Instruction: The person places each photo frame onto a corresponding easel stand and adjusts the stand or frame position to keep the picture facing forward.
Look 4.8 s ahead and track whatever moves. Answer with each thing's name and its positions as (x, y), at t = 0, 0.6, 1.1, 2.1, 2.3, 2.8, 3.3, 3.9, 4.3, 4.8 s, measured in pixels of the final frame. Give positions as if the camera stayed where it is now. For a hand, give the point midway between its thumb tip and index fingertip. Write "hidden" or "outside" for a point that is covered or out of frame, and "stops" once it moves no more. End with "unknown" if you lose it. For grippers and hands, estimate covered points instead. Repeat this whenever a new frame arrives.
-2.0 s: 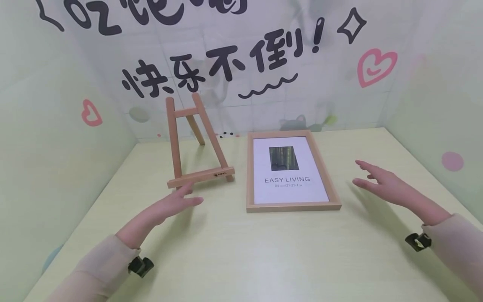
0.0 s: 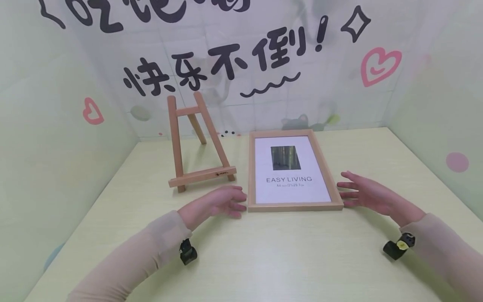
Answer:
wooden photo frame with EASY LIVING print: (288, 168) (288, 168) (288, 168) (289, 168) (289, 167) (287, 166) (288, 165) (288, 163) (290, 155) (290, 144)
left hand: (237, 193) (242, 196) (243, 195) (244, 193) (244, 192) (239, 188) (238, 187) (239, 189) (239, 185) (238, 180)
right hand: (336, 173) (335, 174) (332, 175) (328, 185) (328, 185) (328, 183) (328, 182) (331, 182) (333, 177) (336, 171)

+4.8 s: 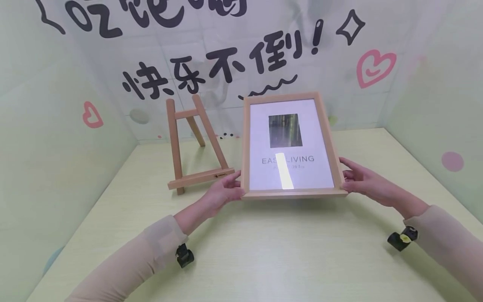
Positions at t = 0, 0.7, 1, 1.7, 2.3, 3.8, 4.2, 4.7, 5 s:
wooden photo frame with EASY LIVING print: (288, 145) (289, 133) (289, 126) (286, 114) (282, 108) (268, 101) (260, 101) (252, 102) (246, 103)
left hand: (237, 181) (237, 175) (236, 171) (233, 166) (230, 162) (218, 158) (213, 157) (207, 156) (203, 157)
right hand: (332, 171) (335, 164) (336, 160) (332, 153) (327, 151) (305, 148) (297, 146) (289, 144) (284, 143)

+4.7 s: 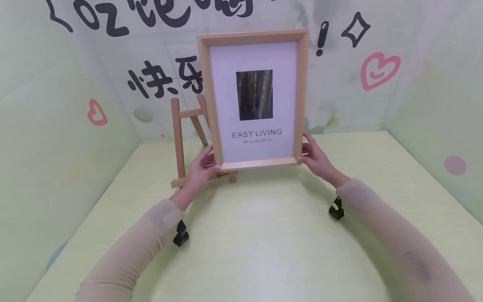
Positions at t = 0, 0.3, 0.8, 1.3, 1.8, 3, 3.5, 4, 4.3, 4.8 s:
wooden photo frame with EASY LIVING print: (256, 102) (250, 103) (240, 104) (231, 104) (223, 106) (200, 111) (195, 113) (192, 114) stops
left hand: (210, 155) (206, 156) (198, 156) (190, 157) (182, 159) (163, 163) (158, 166) stops
right hand: (292, 144) (287, 144) (277, 143) (269, 142) (262, 143) (242, 145) (238, 146) stops

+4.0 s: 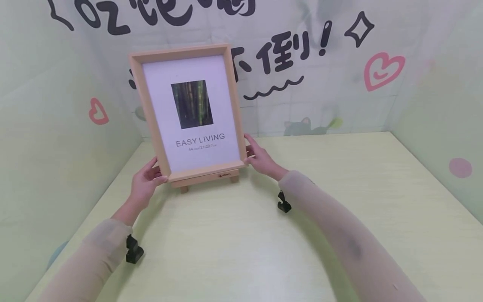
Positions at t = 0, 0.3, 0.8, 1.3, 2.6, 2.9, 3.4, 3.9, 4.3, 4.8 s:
wooden photo frame with EASY LIVING print: (193, 113) (191, 114) (191, 113) (191, 114) (192, 113) (192, 113) (192, 113) (196, 112) (207, 110) (218, 108)
small wooden easel stand: (206, 178) (206, 178) (206, 178) (206, 178) (206, 178) (206, 177) (206, 178) (210, 178) (219, 175) (229, 173)
left hand: (157, 166) (156, 166) (155, 166) (159, 174) (171, 176) (172, 176) (172, 175) (175, 174) (182, 169) (192, 164)
right hand: (238, 146) (236, 147) (236, 147) (241, 153) (224, 164) (224, 165) (224, 164) (227, 163) (236, 161) (248, 158)

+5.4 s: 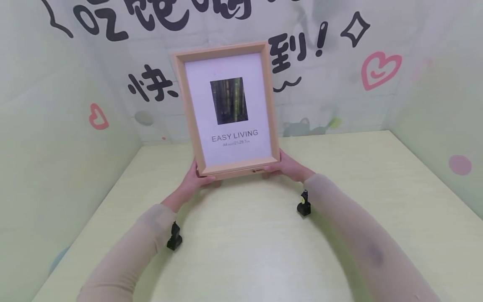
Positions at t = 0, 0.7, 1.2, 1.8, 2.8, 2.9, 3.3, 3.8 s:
wooden photo frame with EASY LIVING print: (230, 109) (239, 108) (243, 108) (248, 108) (257, 107) (257, 107) (260, 106) (262, 106)
small wooden easel stand: (240, 174) (248, 173) (251, 172) (256, 172) (262, 172) (262, 172) (265, 171) (266, 172)
left hand: (203, 164) (210, 163) (214, 162) (218, 162) (224, 161) (224, 161) stops
right hand: (258, 158) (265, 158) (269, 158) (274, 159) (280, 159) (281, 159) (283, 159) (284, 159)

